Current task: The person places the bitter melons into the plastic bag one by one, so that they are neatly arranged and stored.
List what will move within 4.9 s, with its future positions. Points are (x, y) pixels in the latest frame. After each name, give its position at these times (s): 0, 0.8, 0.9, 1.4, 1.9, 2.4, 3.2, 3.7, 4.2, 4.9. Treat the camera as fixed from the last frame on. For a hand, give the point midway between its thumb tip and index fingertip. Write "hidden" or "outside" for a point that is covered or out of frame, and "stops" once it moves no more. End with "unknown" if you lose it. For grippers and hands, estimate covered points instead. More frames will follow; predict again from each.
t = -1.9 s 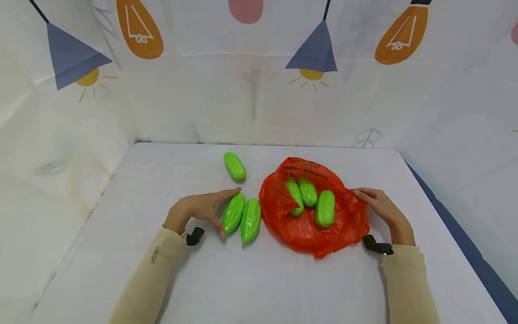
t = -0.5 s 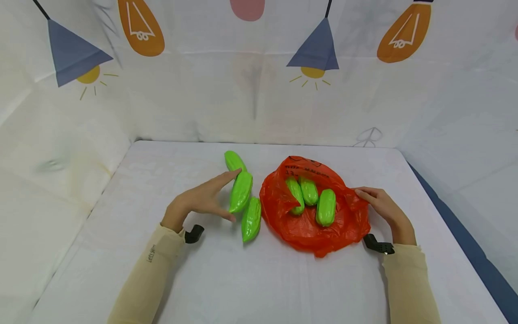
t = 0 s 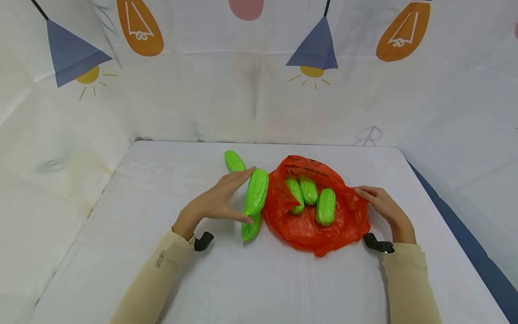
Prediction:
green bitter melon: (257, 193) (284, 195) (291, 193) (315, 200) (310, 200) (307, 193) (309, 195) (309, 196) (310, 207) (310, 207)
left hand: (255, 195) (284, 200) (291, 196) (315, 203) (313, 203) (307, 195) (306, 195) (308, 193) (300, 186) (234, 164)

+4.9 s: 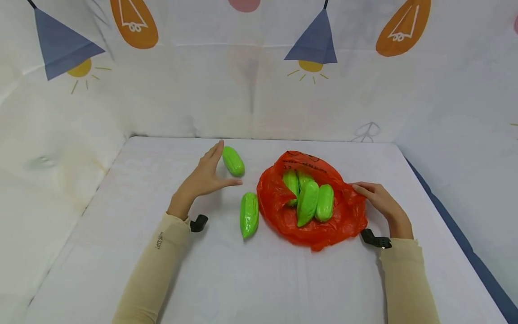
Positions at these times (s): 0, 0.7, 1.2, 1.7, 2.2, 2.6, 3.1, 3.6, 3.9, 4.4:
green bitter melon: (233, 161) (233, 161) (234, 161) (231, 161) (231, 164) (235, 160) (246, 157) (281, 172) (303, 188) (304, 187)
left hand: (232, 160) (230, 167) (234, 169) (230, 166) (234, 165) (235, 160) (246, 158) (281, 175) (304, 191) (309, 189)

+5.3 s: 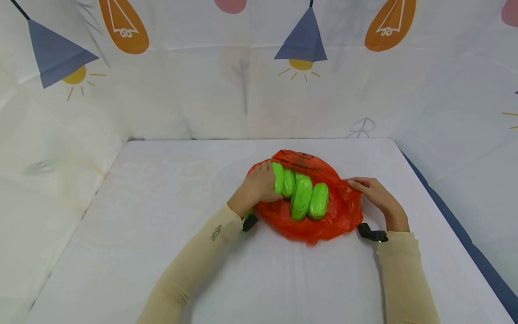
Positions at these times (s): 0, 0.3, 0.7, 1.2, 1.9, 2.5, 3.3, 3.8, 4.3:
left hand: (280, 178) (280, 179) (280, 179) (280, 176) (248, 183) (245, 205) unknown

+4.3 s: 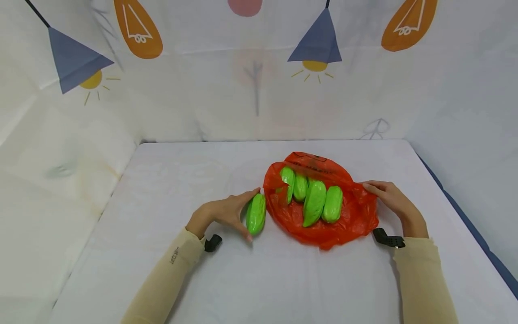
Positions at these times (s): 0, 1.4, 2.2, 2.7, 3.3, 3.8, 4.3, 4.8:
green bitter melon: (256, 215) (263, 185) (308, 179) (332, 199) (334, 192) (336, 188) (332, 189) hidden
left hand: (257, 214) (262, 186) (311, 178) (338, 198) (341, 190) (341, 186) (336, 187) unknown

